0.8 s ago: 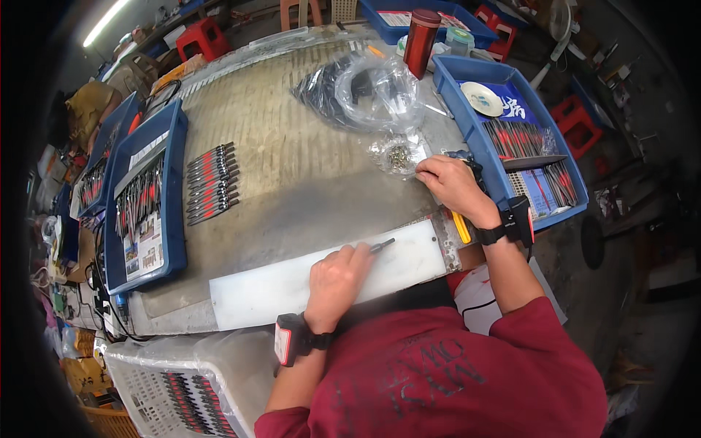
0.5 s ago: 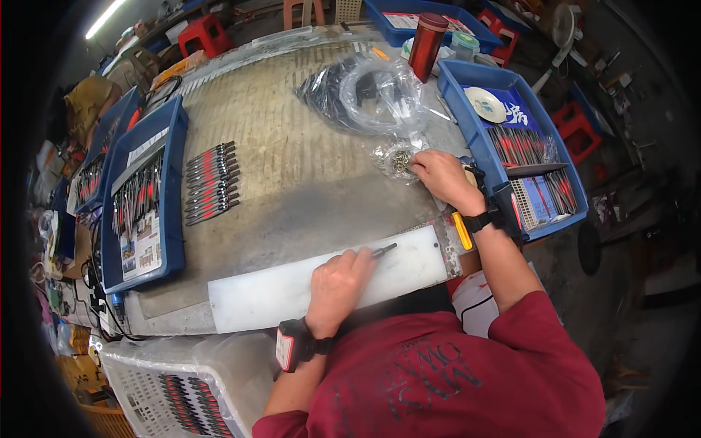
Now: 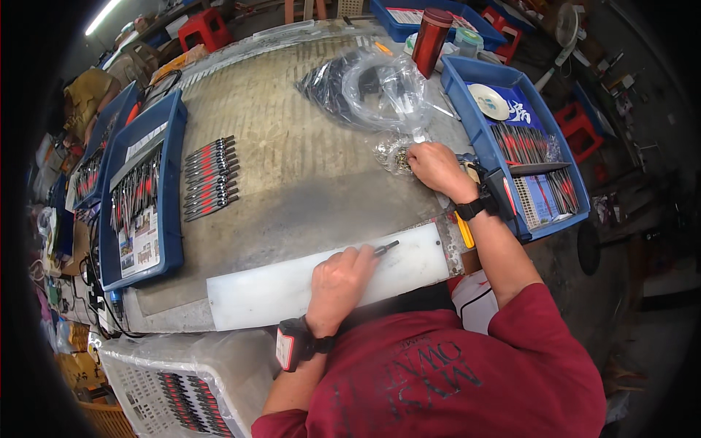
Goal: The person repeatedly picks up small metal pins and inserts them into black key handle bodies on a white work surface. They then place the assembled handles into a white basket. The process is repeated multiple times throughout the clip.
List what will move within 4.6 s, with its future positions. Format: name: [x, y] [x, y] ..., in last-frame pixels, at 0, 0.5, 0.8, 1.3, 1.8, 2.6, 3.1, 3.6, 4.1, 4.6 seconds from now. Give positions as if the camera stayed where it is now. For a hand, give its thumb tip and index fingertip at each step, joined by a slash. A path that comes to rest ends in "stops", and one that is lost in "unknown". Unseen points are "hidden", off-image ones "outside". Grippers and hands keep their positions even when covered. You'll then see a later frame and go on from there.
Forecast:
small metal pin: hidden [412, 154] [393, 224] [388, 240] hidden hidden hidden hidden hidden hidden
small metal pin: hidden hidden hidden hidden hidden hidden hidden hidden [414, 158] [399, 237]
right hand: [417, 159]/[418, 162] [416, 153]/[416, 153] [396, 223]/[393, 222] [390, 241]/[386, 240] [394, 248]/[392, 245] [387, 244]/[388, 242] [423, 171]/[422, 166] [414, 164]/[415, 162] [416, 162]/[420, 158] [401, 239]/[405, 234]

